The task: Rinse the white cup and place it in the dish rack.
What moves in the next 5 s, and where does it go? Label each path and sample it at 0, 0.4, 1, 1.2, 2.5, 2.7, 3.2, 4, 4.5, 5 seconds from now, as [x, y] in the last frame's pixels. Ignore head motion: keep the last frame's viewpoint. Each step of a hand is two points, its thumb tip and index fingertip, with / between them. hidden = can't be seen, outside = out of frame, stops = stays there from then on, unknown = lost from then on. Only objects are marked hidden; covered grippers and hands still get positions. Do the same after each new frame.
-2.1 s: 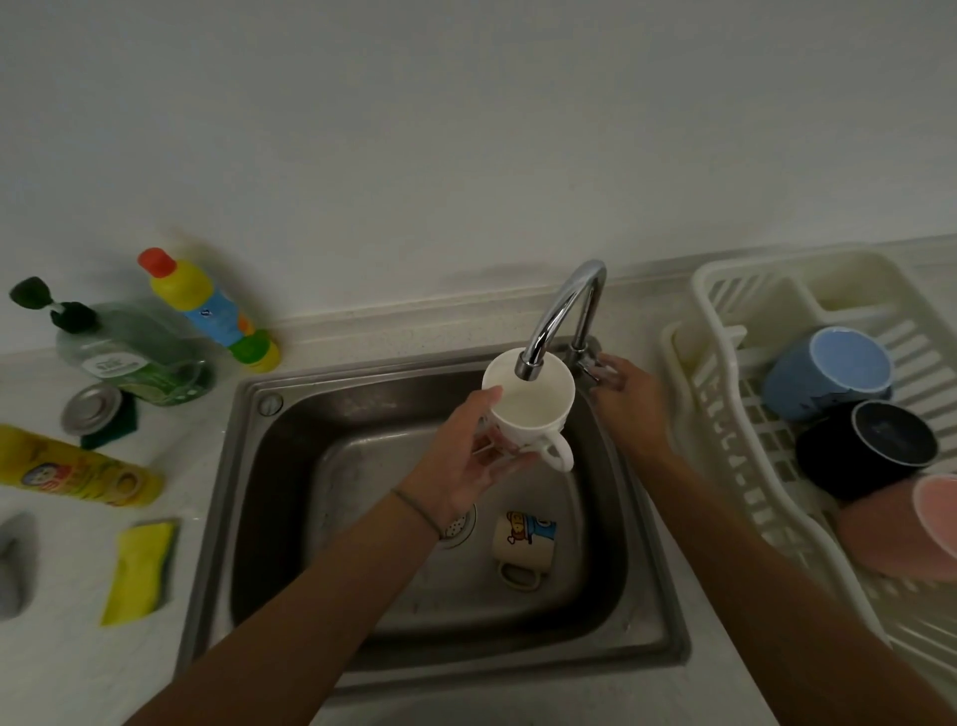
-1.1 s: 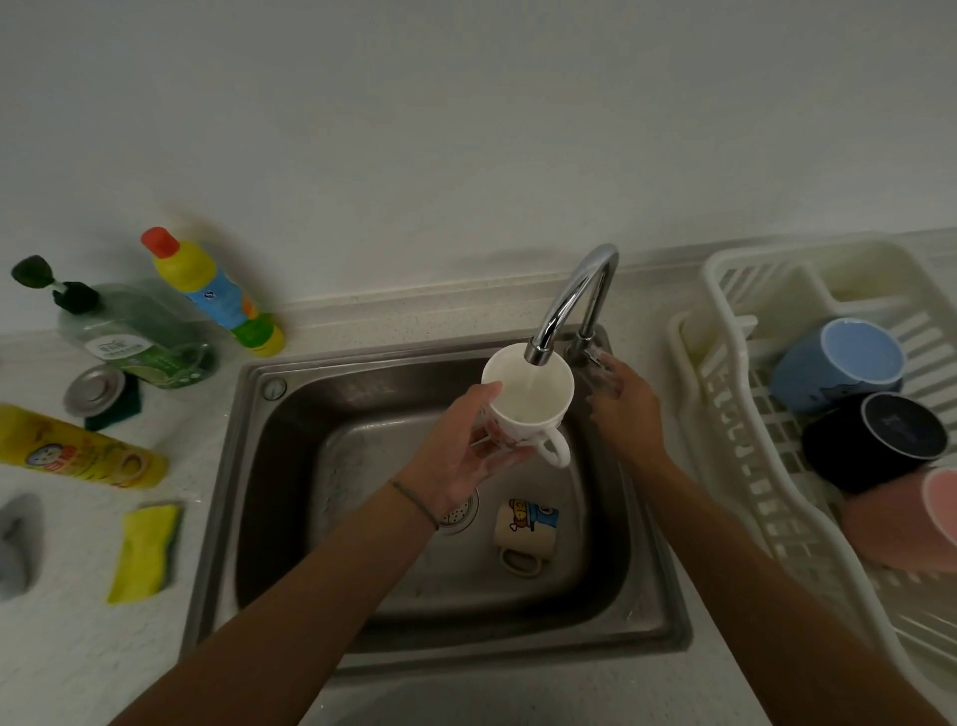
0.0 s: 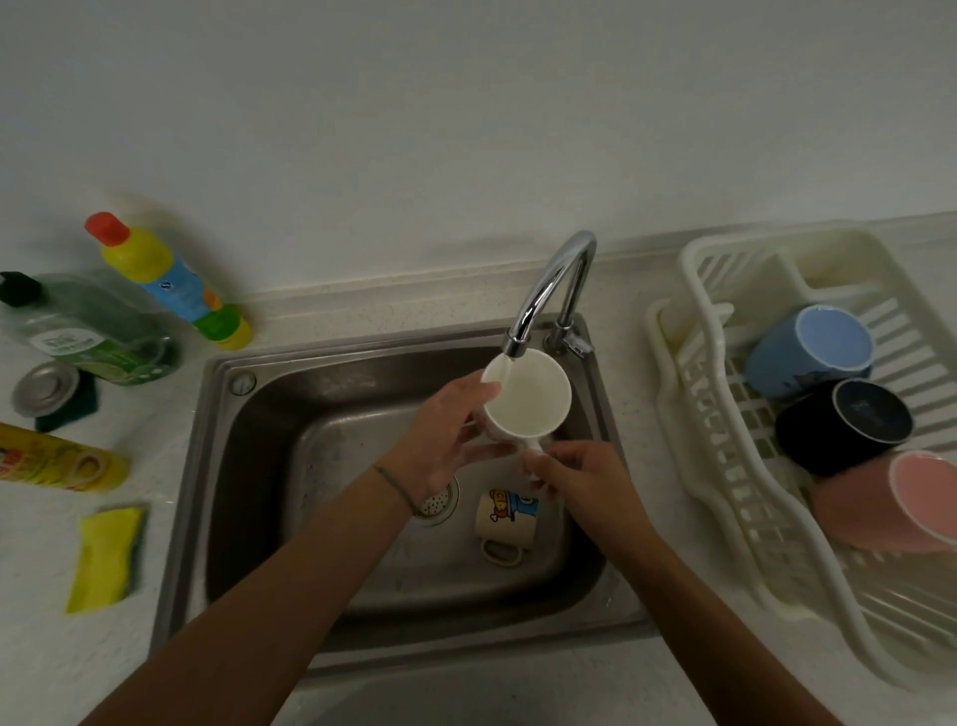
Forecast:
white mug with pink flowers: [525, 401] [509, 393] [470, 440] [442, 482] [401, 514] [428, 501] [485, 474] [509, 447] [537, 429] [544, 403]
left hand: [494, 387]/[498, 384] [484, 385]/[489, 388] [446, 413]/[464, 424] [425, 439]/[433, 457] [423, 535]/[387, 485] [440, 521]/[422, 467] [504, 472]/[493, 439] [463, 412]/[503, 418] [496, 411]/[536, 439] [507, 393]/[540, 412]
right hand: [525, 450]/[520, 467] [516, 449]/[514, 457] [501, 438]/[497, 434] [469, 482]/[464, 475] [447, 530]/[424, 534] [464, 494]/[452, 498] [523, 453]/[506, 464] [538, 438]/[528, 473] [556, 434]/[551, 459] [564, 421]/[557, 453]

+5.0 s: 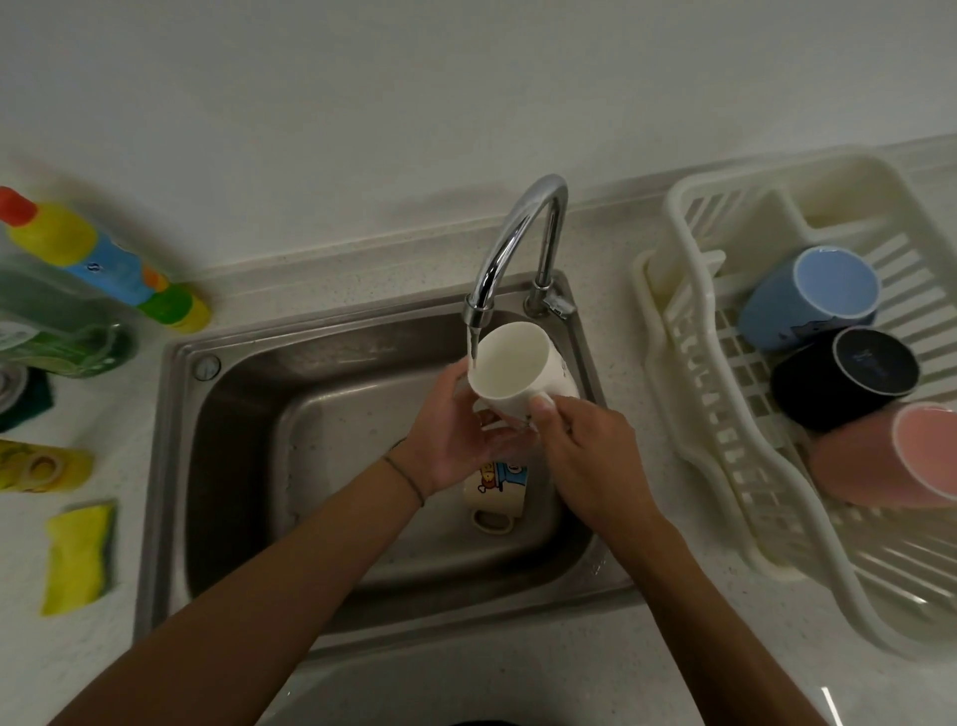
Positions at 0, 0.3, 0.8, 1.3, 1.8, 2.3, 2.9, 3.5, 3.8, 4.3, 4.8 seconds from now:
white mug with pink flowers: [520, 374] [518, 357] [506, 340] [495, 326] [477, 317] [453, 318] [437, 346] [432, 437] [419, 464] [396, 468] [449, 429]
left hand: [482, 365]/[520, 382] [479, 342]/[523, 354] [485, 335]/[508, 335] [471, 317]/[479, 295] [465, 317]/[453, 271] [446, 314]/[423, 270] [436, 328]/[411, 299] [437, 382]/[440, 423] [434, 448]/[423, 439] [422, 470]/[387, 428] [461, 427]/[447, 409]
right hand: [540, 394]/[534, 429] [536, 390]/[535, 424] [531, 383]/[533, 418] [523, 375]/[517, 378] [504, 365]/[503, 402] [472, 378]/[457, 397] [439, 404]/[431, 402] [472, 449]/[455, 465] [464, 475]/[444, 494] [436, 491]/[419, 508] [491, 453]/[476, 465]

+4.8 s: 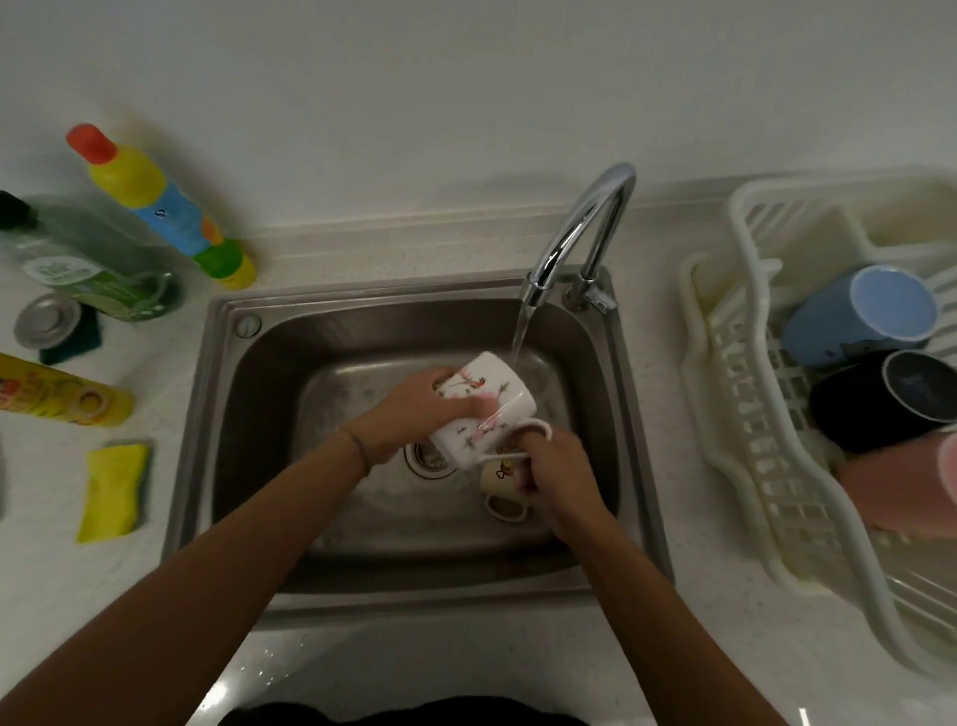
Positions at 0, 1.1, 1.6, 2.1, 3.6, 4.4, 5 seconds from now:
white mug with pink flowers: [481, 409] [538, 357] [540, 370] [535, 366] [531, 361] [534, 365] [525, 349]
left hand: [496, 408]/[480, 389] [568, 343]/[528, 324] [529, 307]/[527, 324] [507, 311]/[520, 327] [548, 328]/[518, 315] [546, 320]/[524, 324] [543, 322]/[508, 303]
right hand: [521, 437]/[505, 447] [585, 354]/[556, 356] [575, 364]/[548, 366] [583, 349]/[552, 362] [578, 324]/[549, 341] [582, 335]/[562, 345] [561, 318]/[557, 305]

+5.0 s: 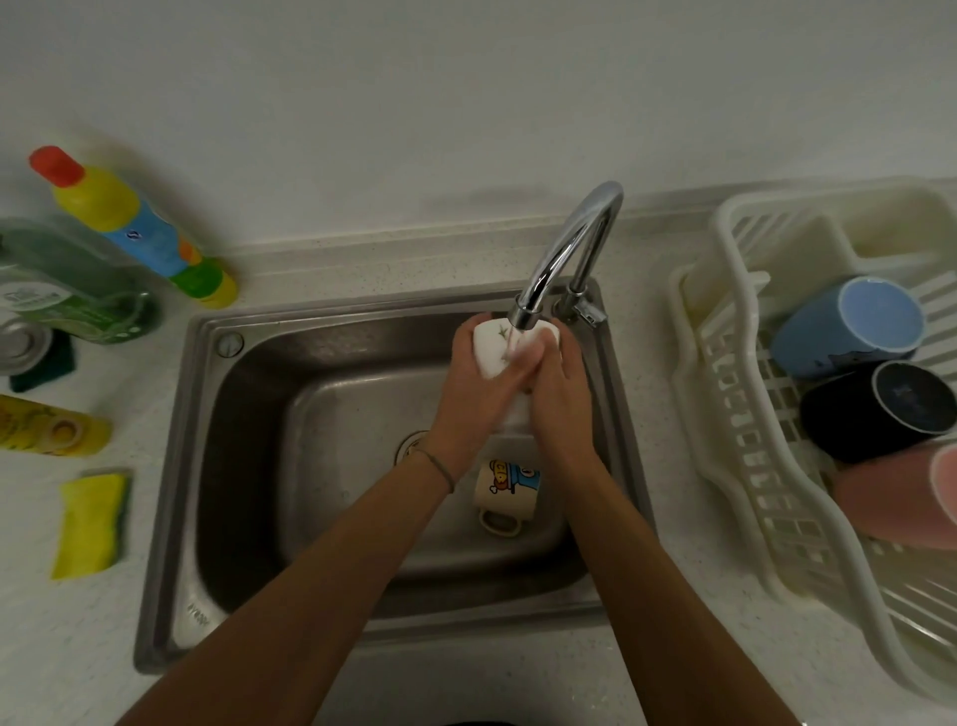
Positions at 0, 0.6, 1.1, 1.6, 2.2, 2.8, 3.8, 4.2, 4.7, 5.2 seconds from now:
white mug with pink flowers: [516, 367] [520, 378] [525, 380] [530, 376] [537, 379] [529, 381] [533, 371] [533, 376] stops
left hand: [534, 341]/[497, 320] [514, 323]/[505, 330] [500, 314]/[510, 331] [522, 325]/[525, 324] [526, 326]/[531, 324] [500, 306]/[515, 334] [529, 313]/[529, 320] [518, 312]/[527, 326] [506, 316]/[521, 343] [486, 295]/[500, 317]
right hand: [552, 335]/[548, 320] [534, 328]/[526, 335] [544, 330]/[523, 343] [549, 329]/[521, 344] [566, 335]/[518, 352] [562, 337]/[514, 354] [547, 341]/[514, 350] [547, 350]/[515, 358] stops

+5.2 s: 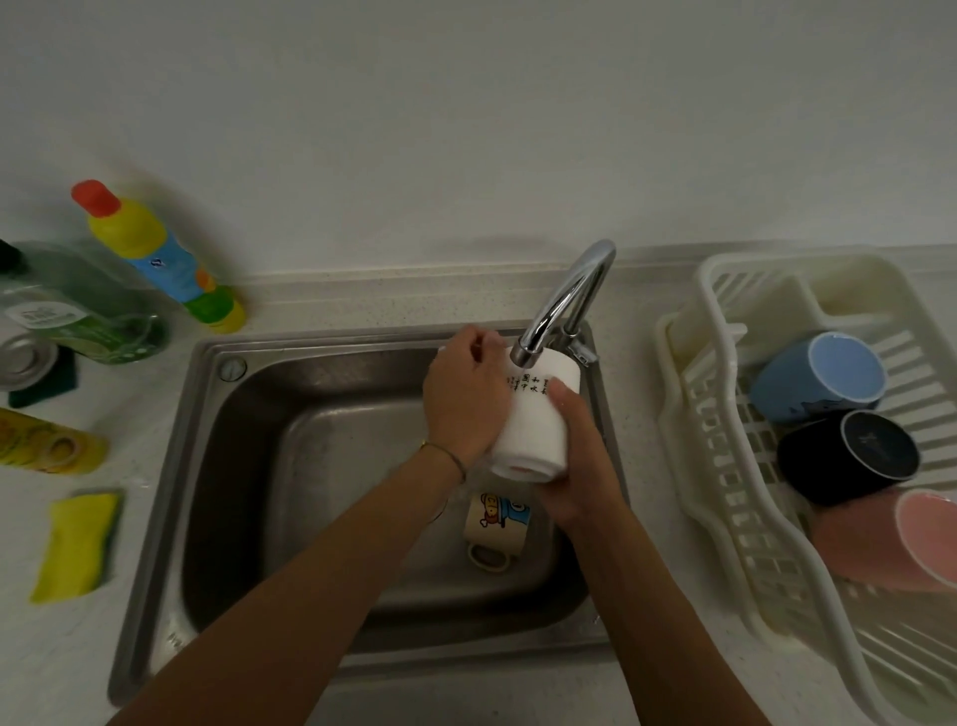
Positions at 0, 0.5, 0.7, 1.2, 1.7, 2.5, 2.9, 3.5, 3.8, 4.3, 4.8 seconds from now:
white mug with pink flowers: [534, 415] [516, 405] [495, 407] [478, 413] [482, 409] [484, 400] [492, 387] [489, 391] [486, 384] [484, 393] [476, 381]
left hand: [488, 333]/[500, 354] [460, 363]/[507, 370] [436, 366]/[480, 371] [453, 367]/[468, 375] [451, 359]/[463, 369] [434, 343]/[463, 362] [483, 361]/[460, 367] [498, 366]/[468, 372] [498, 355]/[483, 364] [502, 366]/[471, 351] [478, 352]/[456, 350]
right hand: [544, 393]/[517, 392] [527, 376]/[517, 369] [510, 374]/[519, 358] [497, 359]/[496, 374] [483, 364]/[499, 360] [504, 343]/[488, 352] [492, 351]/[511, 339] [531, 341]/[508, 351] [512, 336]/[511, 331] [510, 351]/[499, 347] [498, 350]/[492, 359]

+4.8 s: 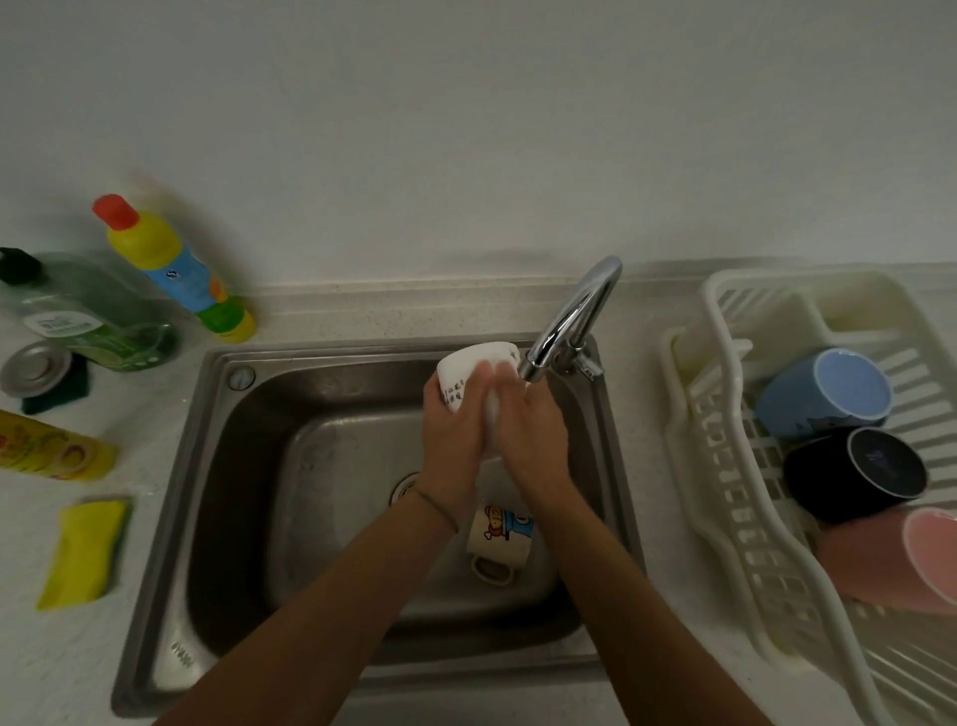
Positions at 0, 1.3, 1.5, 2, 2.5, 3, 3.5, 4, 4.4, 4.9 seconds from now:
white mug with pink flowers: [483, 394] [489, 419] [481, 410] [482, 417] [475, 409] [478, 422] [475, 424] [468, 435] [496, 434] [515, 425]
left hand: [486, 365]/[463, 363] [488, 378]/[487, 388] [480, 365]/[484, 382] [508, 378]/[481, 384] [451, 375]/[489, 380] [461, 388]/[501, 395] [461, 393]/[498, 399] [469, 412]/[485, 414] [492, 404]/[505, 413] [513, 394]/[532, 404]
right hand: [505, 364]/[499, 373] [517, 368]/[503, 378] [504, 378]/[495, 380] [510, 375]/[491, 389] [521, 411]/[527, 369] [501, 400]/[506, 367] [502, 396]/[507, 371] [520, 377]/[502, 387] [546, 374]/[540, 364] [567, 361]/[559, 349]

